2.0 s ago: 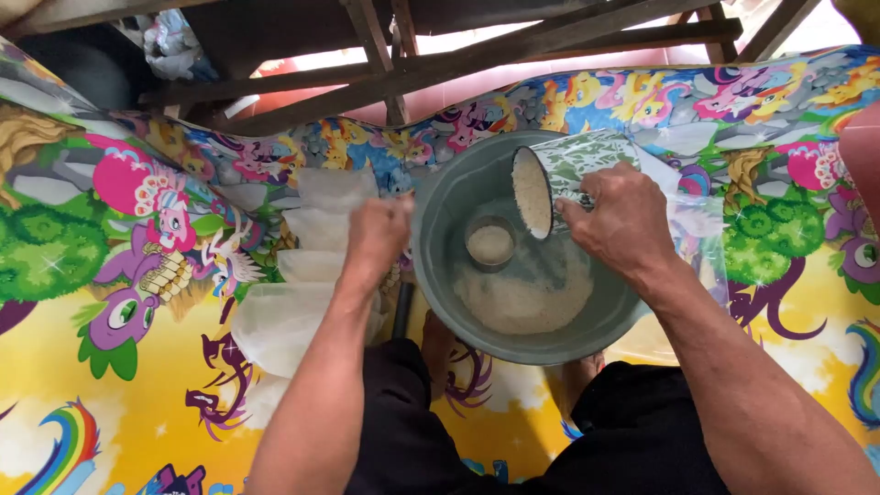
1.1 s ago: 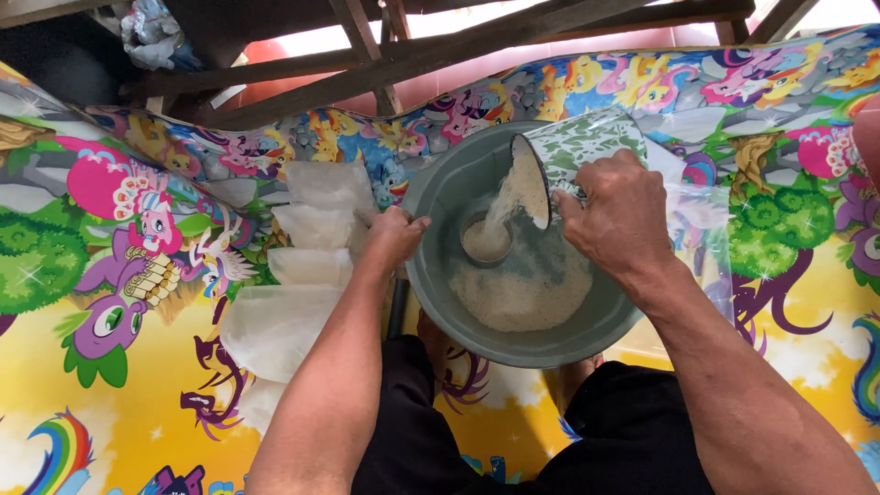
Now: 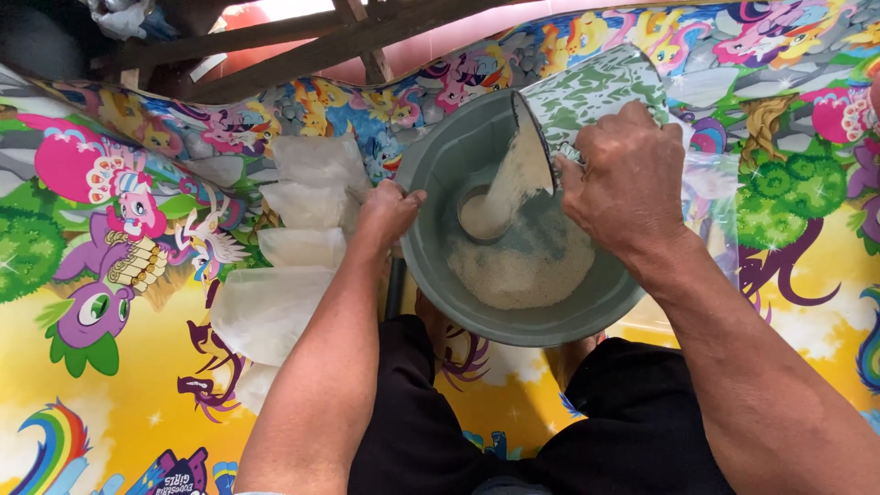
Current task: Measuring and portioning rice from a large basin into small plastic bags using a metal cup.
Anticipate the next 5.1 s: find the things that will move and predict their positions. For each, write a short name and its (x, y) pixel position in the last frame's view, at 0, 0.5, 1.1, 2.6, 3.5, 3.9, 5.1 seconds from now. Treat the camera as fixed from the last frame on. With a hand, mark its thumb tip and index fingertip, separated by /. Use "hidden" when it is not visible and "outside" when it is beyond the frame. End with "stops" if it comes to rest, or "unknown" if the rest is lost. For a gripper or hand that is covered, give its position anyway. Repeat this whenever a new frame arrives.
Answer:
green and white enamel mug: (584, 107) (575, 102) (557, 98) (519, 93) (519, 88) (512, 91) (528, 93)
left hand: (423, 194)/(407, 220) (409, 196)/(392, 216) (413, 210)/(398, 230) (405, 199)/(389, 213) (400, 194)/(382, 208) stops
right hand: (563, 156)/(584, 156) (558, 157)/(574, 158) (544, 154)/(559, 153) (525, 145)/(537, 145) (533, 134)/(547, 134) (524, 133)/(536, 132) (539, 122)/(545, 131)

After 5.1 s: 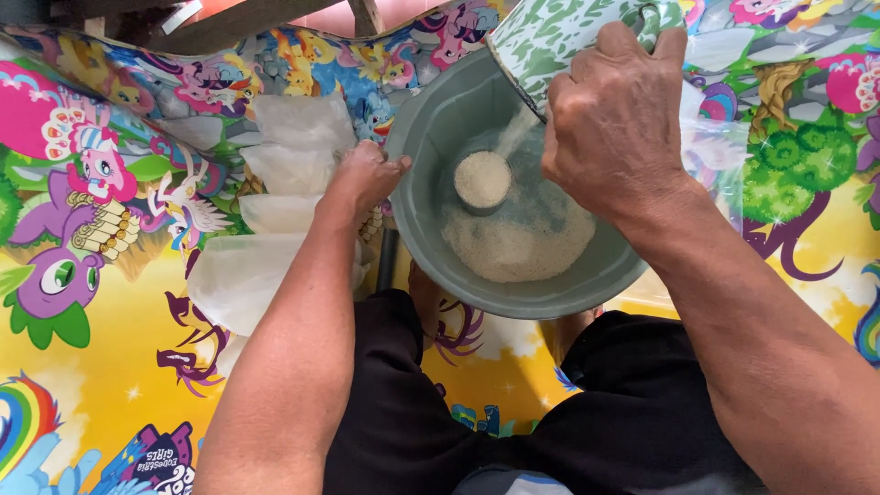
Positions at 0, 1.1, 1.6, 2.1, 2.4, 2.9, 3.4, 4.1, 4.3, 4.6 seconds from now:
green and white enamel mug: (567, 39) (612, 107) (570, 166) (566, 177) (568, 178) (577, 158) stops
gray pipe: (386, 260) (386, 260) (386, 260) (389, 269) (394, 271) (387, 290) (465, 203) (522, 185) (520, 186) (508, 187)
left hand: (403, 163)/(385, 177) (407, 155)/(386, 172) (346, 151)/(340, 154) (397, 291)/(387, 293) (403, 300)/(393, 300) (386, 330)/(376, 317) (440, 225)/(443, 201) (454, 164)/(453, 151) (461, 164)/(463, 146) (426, 131)/(432, 114)
right hand: (560, 85)/(566, 96) (613, 130)/(635, 151) (578, 179)/(580, 190) (590, 218)/(596, 219) (607, 206)/(598, 210) (614, 189)/(606, 185) (527, 193)/(530, 162) (536, 225)/(544, 210) (532, 226)/(541, 210) (526, 222)/(534, 206)

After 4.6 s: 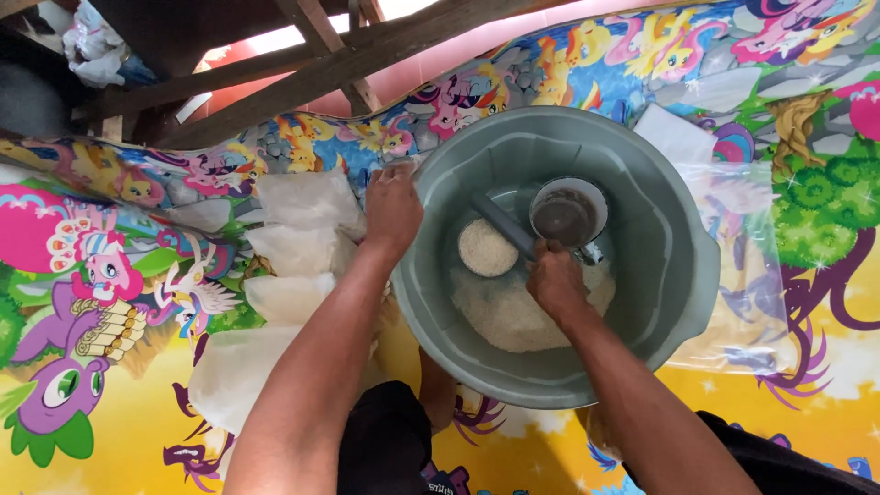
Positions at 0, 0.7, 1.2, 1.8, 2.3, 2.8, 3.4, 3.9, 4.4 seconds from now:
gray pipe: (509, 228) (505, 240) (506, 243) (508, 249) (512, 251) (517, 265) (524, 220) (286, 348) (402, 341)
left hand: (413, 185)/(419, 166) (410, 198)/(420, 161) (411, 197)/(419, 159) (412, 194)/(419, 158) (410, 194)/(417, 157) (414, 191)/(418, 155) (474, 165)/(478, 153) (292, 252)/(272, 237) (400, 298)/(398, 288)
right hand: (531, 265)/(537, 246) (546, 267)/(539, 248) (550, 266)/(542, 249) (554, 269)/(541, 249) (555, 264)/(545, 249) (557, 266)/(553, 264) (562, 262)/(561, 224) (724, 310)/(712, 254) outside

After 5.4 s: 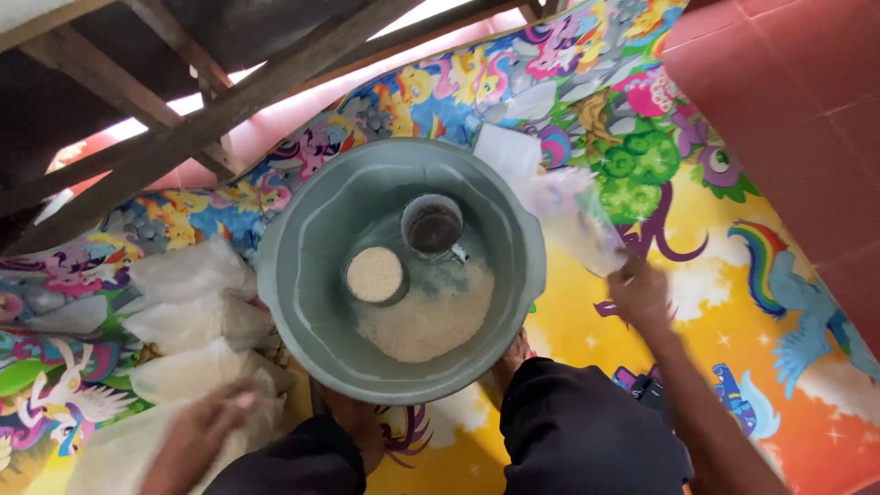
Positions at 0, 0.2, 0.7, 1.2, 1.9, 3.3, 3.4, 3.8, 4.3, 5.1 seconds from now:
translucent plastic bag: (577, 223) (635, 207) (438, 301) (400, 377) (375, 207) (357, 314) (339, 306) (355, 314) (330, 307) (321, 294)
left hand: (244, 404)/(255, 390) (244, 334)/(257, 326) (358, 223)/(358, 198) (383, 279)/(364, 294) (222, 291)/(260, 311) (246, 269)/(270, 268) (251, 272)/(274, 266) (254, 278)/(268, 275) (305, 314)/(220, 248) (218, 265)/(218, 252)
right hand: (620, 276)/(619, 255) (687, 217)/(681, 222) (423, 452)/(420, 416) (377, 493)/(373, 456) (583, 139)/(563, 118) (381, 327)/(376, 268) (383, 338)/(369, 281) (405, 302)/(387, 271) (458, 256)/(424, 226) (435, 304)/(419, 305)

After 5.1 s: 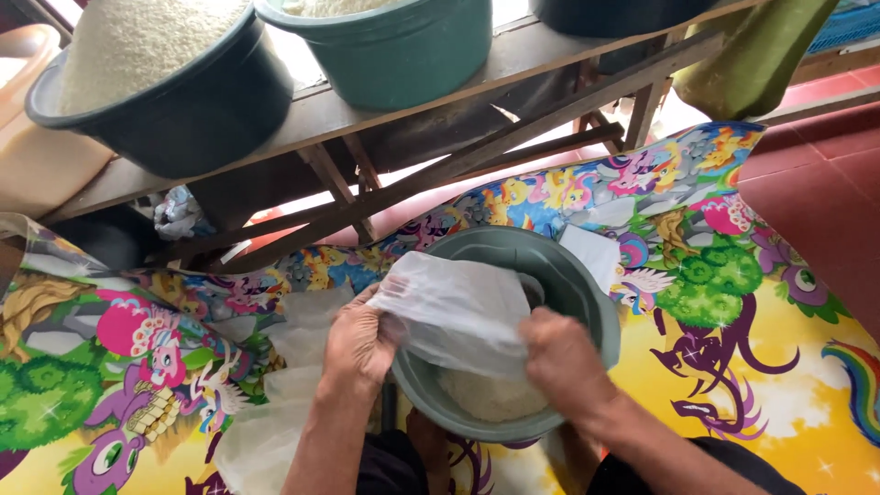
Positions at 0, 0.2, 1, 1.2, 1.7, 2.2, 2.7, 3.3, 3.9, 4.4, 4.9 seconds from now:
translucent plastic bag: (457, 311) (466, 307) (487, 332) (497, 327) (477, 330) (458, 336) (466, 318) (473, 317) (454, 269) (453, 267) (469, 282)
left hand: (391, 285)/(391, 278) (404, 283)/(400, 271) (411, 278)/(424, 282) (418, 312)/(441, 317) (355, 293)/(403, 294) (351, 319)/(393, 309) (393, 336)/(382, 293) (415, 338)/(418, 333) (408, 311)/(405, 305) (408, 310)/(414, 305) (428, 318)/(437, 323)
right hand: (531, 339)/(518, 339) (549, 318)/(532, 313) (551, 279)/(542, 302) (587, 247)/(562, 263) (546, 270)/(536, 270) (539, 322)/(523, 292) (533, 336)/(527, 306) (535, 334)/(534, 326) (498, 293)/(504, 275) (481, 303)/(475, 309) (466, 323)/(457, 316)

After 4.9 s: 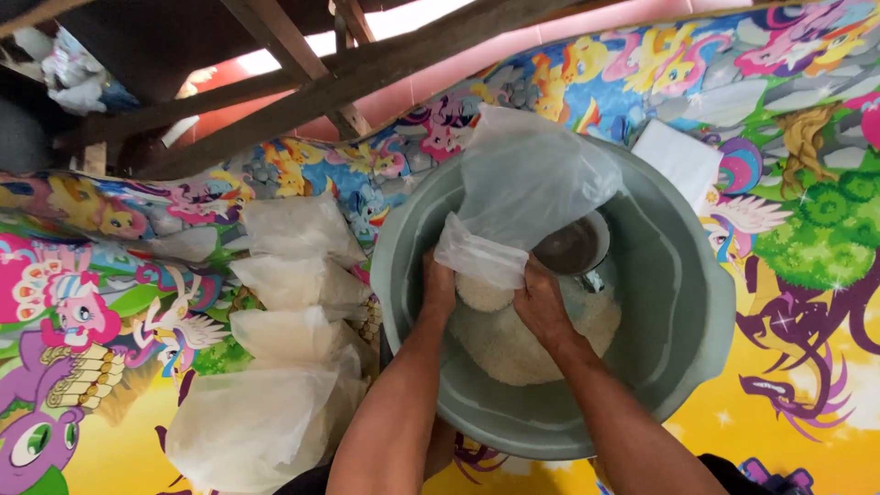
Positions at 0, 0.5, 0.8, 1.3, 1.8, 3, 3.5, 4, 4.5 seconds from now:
metal measuring cup: (485, 290) (484, 299) (493, 298) (555, 373) (590, 437) (587, 425) (560, 373) (592, 362) (595, 355)
translucent plastic bag: (516, 195) (512, 212) (513, 195) (538, 221) (557, 298) (519, 348) (502, 332) (526, 317) (532, 306)
left hand: (451, 236)/(462, 240) (444, 255)/(457, 258) (443, 257)/(459, 257) (464, 352)/(485, 336) (522, 405)/(548, 372) (569, 449)/(554, 394) (543, 368)/(536, 349) (527, 345)/(572, 333) (534, 331)/(571, 327)
right hand: (512, 265)/(498, 251) (484, 313)/(508, 252) (481, 325)/(510, 248) (586, 426)/(587, 305) (626, 483)/(600, 363) (611, 409)/(578, 352) (569, 332)/(554, 314) (578, 328)/(576, 290) (566, 312)/(587, 282)

